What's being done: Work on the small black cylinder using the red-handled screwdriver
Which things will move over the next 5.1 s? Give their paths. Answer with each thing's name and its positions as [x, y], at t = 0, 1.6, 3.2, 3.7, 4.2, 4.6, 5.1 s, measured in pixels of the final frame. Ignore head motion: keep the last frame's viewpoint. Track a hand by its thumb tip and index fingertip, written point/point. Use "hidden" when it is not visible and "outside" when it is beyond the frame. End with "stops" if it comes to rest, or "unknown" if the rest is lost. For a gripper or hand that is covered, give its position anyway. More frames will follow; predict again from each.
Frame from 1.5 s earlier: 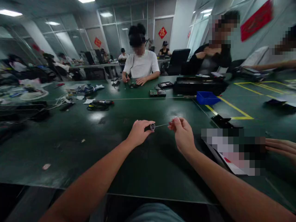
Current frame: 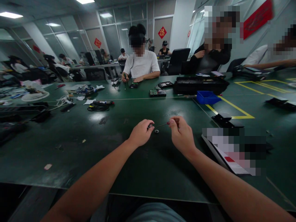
small black cylinder: [150, 126] hidden hidden [93, 123] [145, 122] [150, 129] [150, 128]
red-handled screwdriver: [168, 123] [168, 124] [166, 124] [166, 125] [166, 124] [168, 129] [167, 124]
small round metal insert: [157, 131] hidden hidden hidden hidden [153, 129] [152, 127]

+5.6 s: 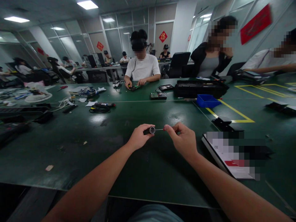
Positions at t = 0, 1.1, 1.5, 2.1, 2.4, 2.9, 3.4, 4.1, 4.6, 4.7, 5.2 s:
right hand: [166, 125]/[173, 135] [172, 123]/[170, 123] [177, 120]/[173, 123] [168, 124]/[169, 129] [165, 126]/[173, 137] [168, 125]/[165, 128] [171, 124]/[168, 125] [174, 121]/[170, 124] [167, 127]/[166, 127] [168, 128]/[165, 125] [169, 125]/[168, 124]

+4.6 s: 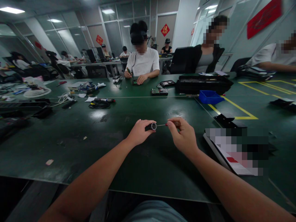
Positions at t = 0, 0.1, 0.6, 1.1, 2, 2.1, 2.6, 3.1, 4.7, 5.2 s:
small black cylinder: [151, 127] [151, 127] [151, 126] [150, 126] [150, 126] [150, 126] [148, 123] [154, 129] [26, 134] [30, 132]
red-handled screwdriver: [168, 125] [168, 125] [168, 125] [171, 123] [169, 123] [169, 123] [174, 120] [174, 120] [171, 122] [171, 122]
small round metal insert: [154, 126] [154, 126] [154, 126] [153, 126] [158, 132] [158, 132] [158, 132] [156, 130] hidden hidden
left hand: [155, 130]/[157, 124] [155, 130]/[157, 124] [155, 130]/[156, 123] [153, 129]/[156, 122] [154, 130]/[155, 123] [153, 129]/[155, 121] [156, 124]/[153, 122] [159, 133]/[158, 131] [28, 131]/[24, 129] unknown
right hand: [168, 122]/[167, 123] [169, 123]/[166, 120] [171, 121]/[169, 120] [176, 116]/[174, 120] [174, 118]/[171, 121] [174, 118]/[171, 121] [181, 118]/[177, 118] [181, 117]/[176, 119] [176, 119]/[172, 121] [176, 119]/[172, 121]

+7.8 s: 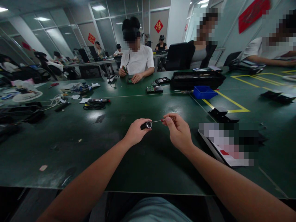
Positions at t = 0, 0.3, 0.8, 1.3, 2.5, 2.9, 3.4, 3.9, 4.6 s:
right hand: [166, 117]/[163, 118] [167, 118]/[164, 118] [167, 116]/[164, 118] [162, 117]/[169, 129] [167, 115]/[165, 117] [171, 114]/[169, 117] [167, 115]/[165, 118] [161, 119]/[168, 129] [162, 119]/[159, 119]

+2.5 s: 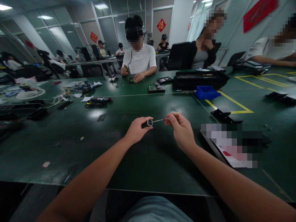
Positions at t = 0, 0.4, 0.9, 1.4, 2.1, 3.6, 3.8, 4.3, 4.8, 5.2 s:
small black cylinder: [148, 123] [148, 124] [148, 124] [148, 124] [148, 125] [148, 126] [148, 126] [140, 116] [140, 123] [140, 130]
small round metal insert: [150, 123] [150, 124] [151, 123] [151, 124] [150, 124] [151, 126] [151, 127] [147, 131] [147, 131] [144, 131]
left hand: [151, 127]/[154, 119] [151, 127]/[154, 119] [152, 127]/[154, 119] [152, 128]/[154, 120] [152, 129]/[154, 120] [151, 129]/[154, 122] [150, 130]/[153, 123] [145, 118]/[144, 112] [144, 123]/[146, 124] [145, 134]/[146, 132]
right hand: [170, 115]/[167, 117] [173, 113]/[171, 116] [169, 115]/[167, 117] [163, 119]/[170, 128] [165, 119]/[161, 119] [168, 117]/[165, 119] [167, 117]/[165, 120] [166, 117]/[165, 119] [165, 118]/[164, 120] [164, 119]/[163, 121]

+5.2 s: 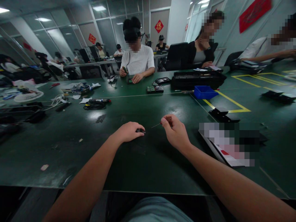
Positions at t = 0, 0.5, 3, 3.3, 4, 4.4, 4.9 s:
small black cylinder: [139, 130] [126, 117] hidden hidden [126, 117] [146, 125] [144, 123]
small round metal insert: [142, 131] hidden hidden hidden hidden [146, 125] [144, 121]
left hand: [144, 135]/[145, 132] [130, 113]/[133, 111] unknown
right hand: [162, 119]/[161, 121] [162, 119]/[161, 121] [162, 119]/[161, 122] [162, 119]/[161, 122] [162, 119]/[161, 121] [164, 119]/[162, 118] [168, 117]/[166, 115]

